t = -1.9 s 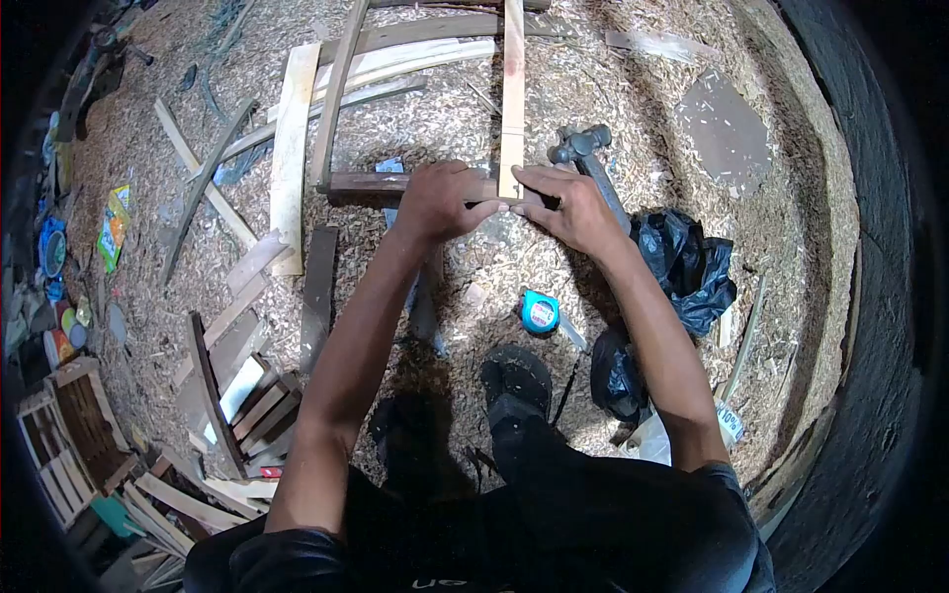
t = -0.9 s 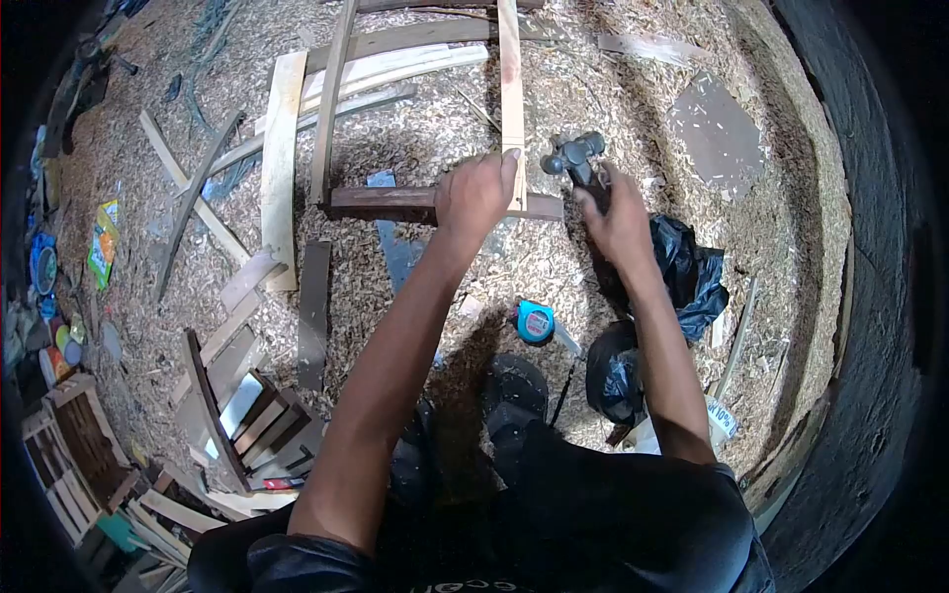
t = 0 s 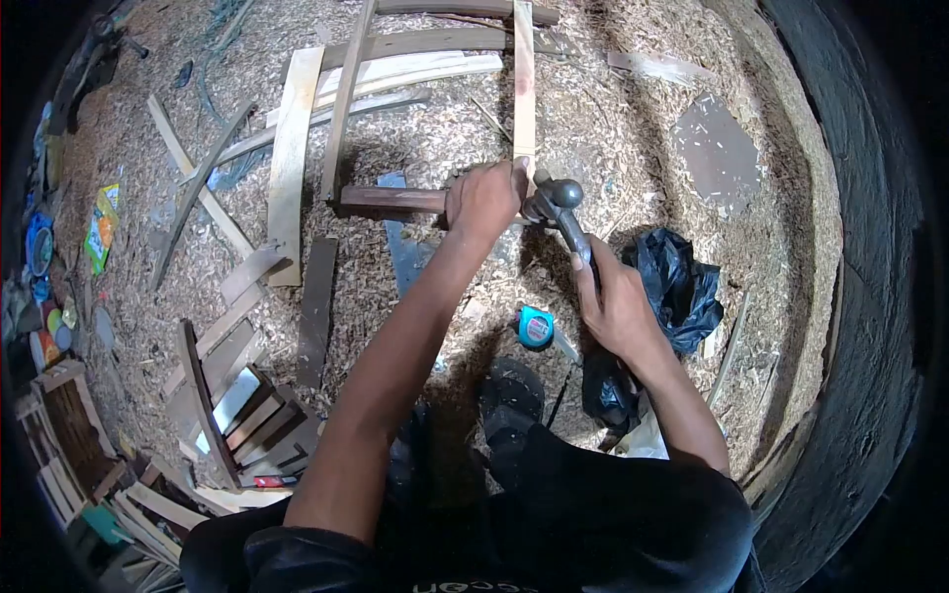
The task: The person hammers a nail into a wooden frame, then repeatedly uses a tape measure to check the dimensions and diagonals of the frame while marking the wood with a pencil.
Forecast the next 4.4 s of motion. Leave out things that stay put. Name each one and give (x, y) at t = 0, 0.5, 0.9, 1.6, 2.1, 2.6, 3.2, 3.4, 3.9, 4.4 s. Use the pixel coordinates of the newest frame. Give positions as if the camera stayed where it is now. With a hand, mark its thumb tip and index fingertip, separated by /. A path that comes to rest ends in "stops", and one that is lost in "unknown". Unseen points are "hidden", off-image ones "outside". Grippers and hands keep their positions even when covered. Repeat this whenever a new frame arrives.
ball-peen hammer: (580, 246) (583, 246) (578, 243) (579, 240) (580, 241) (577, 240) (575, 245) (594, 223) (589, 231) (599, 221)
left hand: (518, 167)/(507, 180) (527, 147)/(509, 182) (524, 148)/(507, 183) (525, 146)/(506, 178) (522, 146)/(505, 175) (522, 147)/(505, 178) (524, 153)/(506, 182) (523, 153)/(507, 185) stops
right hand: (580, 260)/(584, 244) (581, 257)/(583, 242) (578, 256)/(578, 242) (579, 252)/(579, 241) (580, 254)/(581, 247) (578, 252)/(578, 243) (575, 261)/(579, 239) (590, 248)/(593, 226) (588, 237)/(580, 249) (599, 228)/(582, 248)

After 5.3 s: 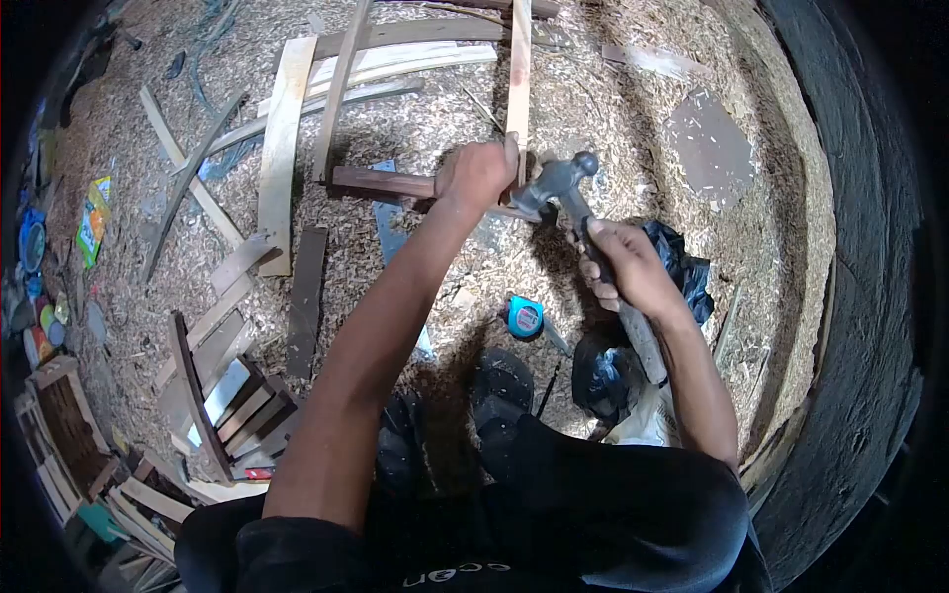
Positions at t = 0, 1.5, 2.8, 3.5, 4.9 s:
ball-peen hammer: (583, 222) (604, 201) (573, 224) (580, 207) (574, 236)
right hand: (595, 217)/(580, 247) (611, 205)/(588, 225) (578, 236)/(579, 236) (584, 222)/(585, 229) (572, 248)/(571, 256)

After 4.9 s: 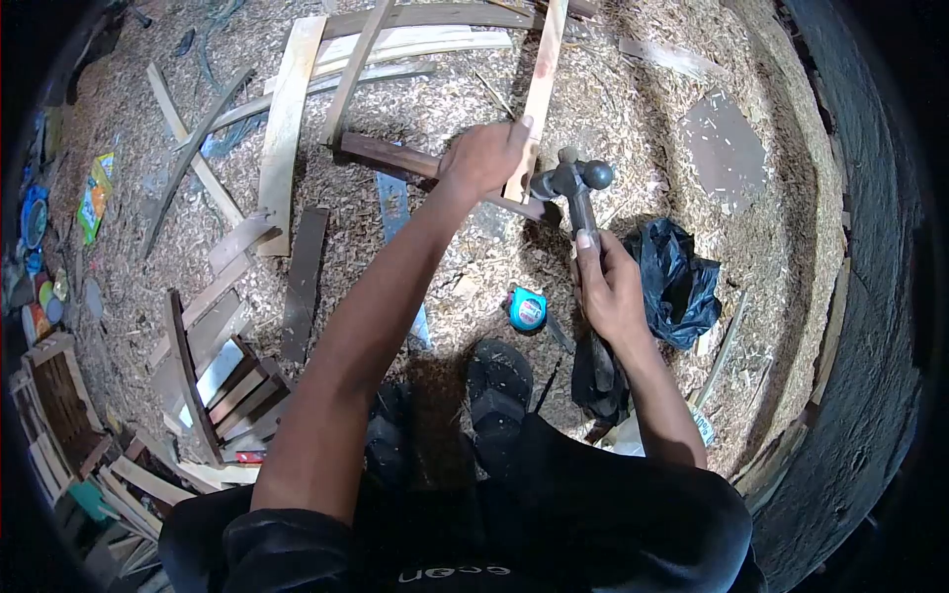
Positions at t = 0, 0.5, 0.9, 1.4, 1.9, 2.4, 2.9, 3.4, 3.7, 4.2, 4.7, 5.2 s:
ball-peen hammer: (584, 227) (581, 217) (582, 219) (578, 233) (605, 176) (596, 201) stops
rectangular wooden frame: (544, 76) (544, 78) (543, 80) (541, 82) (542, 88) (538, 90) (462, 155) (415, 155) (394, 224) (406, 234) (404, 234) (395, 240)
left hand: (527, 123)/(513, 149) (529, 133)/(511, 147) (529, 130)/(514, 147) (531, 129)/(509, 145) (409, 152)/(384, 145) (397, 157)/(415, 157) (273, 149)/(299, 156) (211, 92)/(255, 110) (212, 170)/(257, 177) (233, 185)/(285, 172) (236, 190)/(288, 177) (240, 201)/(296, 189)
right hand: (581, 241)/(579, 249) (576, 232)/(574, 237) (577, 236)/(578, 238) (572, 249)/(568, 247) (602, 194)/(622, 178) (524, 222)/(520, 209) (599, 121)/(628, 97) (610, 106)/(586, 136) (605, 172)/(574, 202) (588, 195)/(566, 223) (573, 197)/(552, 226) (564, 199)/(540, 228)

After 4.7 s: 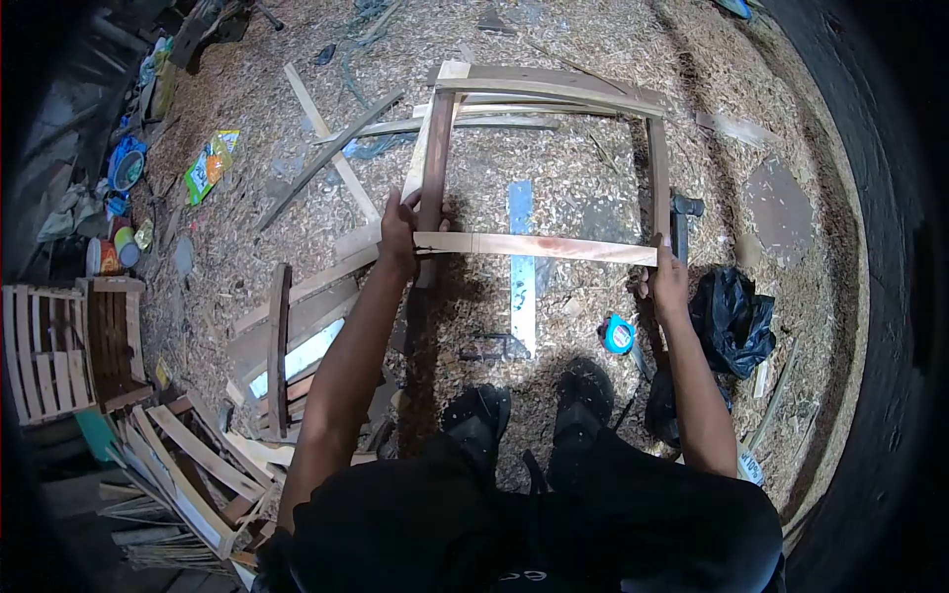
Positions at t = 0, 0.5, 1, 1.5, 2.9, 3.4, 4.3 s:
turquoise tape measure: (618, 335) (618, 335) (618, 335) (618, 335) (618, 335) (618, 335) (541, 297)
left hand: (392, 185)/(435, 188) (392, 196)/(439, 201) (416, 249)/(415, 228) (415, 263)/(412, 248) (441, 276)/(421, 245) (437, 271)/(422, 243) (527, 308)/(524, 294)
right hand: (664, 239)/(645, 262) (656, 239)/(636, 264) (641, 263)/(665, 246) (645, 281)/(654, 270) (636, 286)/(657, 271) (639, 286)/(661, 267) (550, 317)/(530, 282)

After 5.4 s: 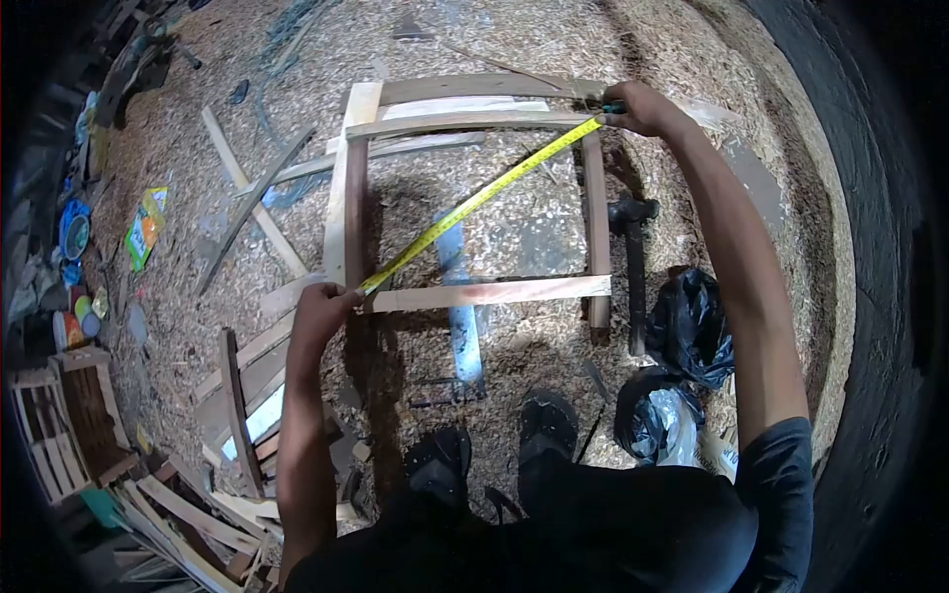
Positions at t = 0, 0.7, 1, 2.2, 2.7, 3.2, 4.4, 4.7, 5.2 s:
left hand: (357, 294)/(350, 307) (356, 294)/(347, 309) (351, 299)/(342, 310) (340, 301)/(329, 309) (342, 308)/(336, 316) stops

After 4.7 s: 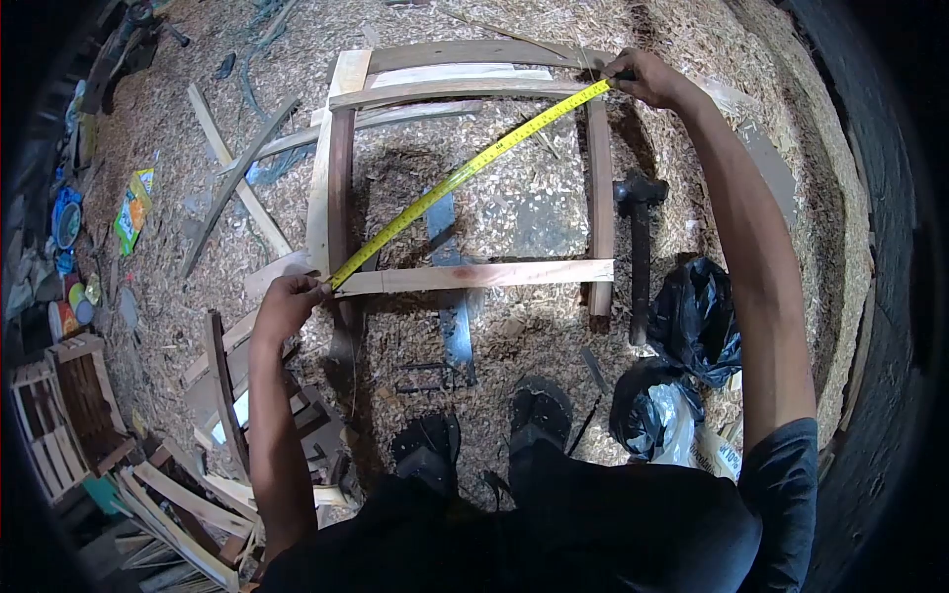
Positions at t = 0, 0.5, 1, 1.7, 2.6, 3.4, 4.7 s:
turquoise tape measure: (620, 77) (621, 78) (625, 73) (659, 286) (644, 303) (649, 294) (648, 293)
left hand: (326, 290)/(324, 295) (326, 288)/(323, 294) (321, 283)/(315, 288) (306, 99)/(307, 107) (328, 98)/(331, 100) stops
right hand: (614, 84)/(606, 73) (614, 85)/(606, 74) (615, 80)/(607, 68) (648, 284)/(648, 273) (633, 302)/(635, 291) (638, 289)/(638, 280) (638, 291)/(639, 283)

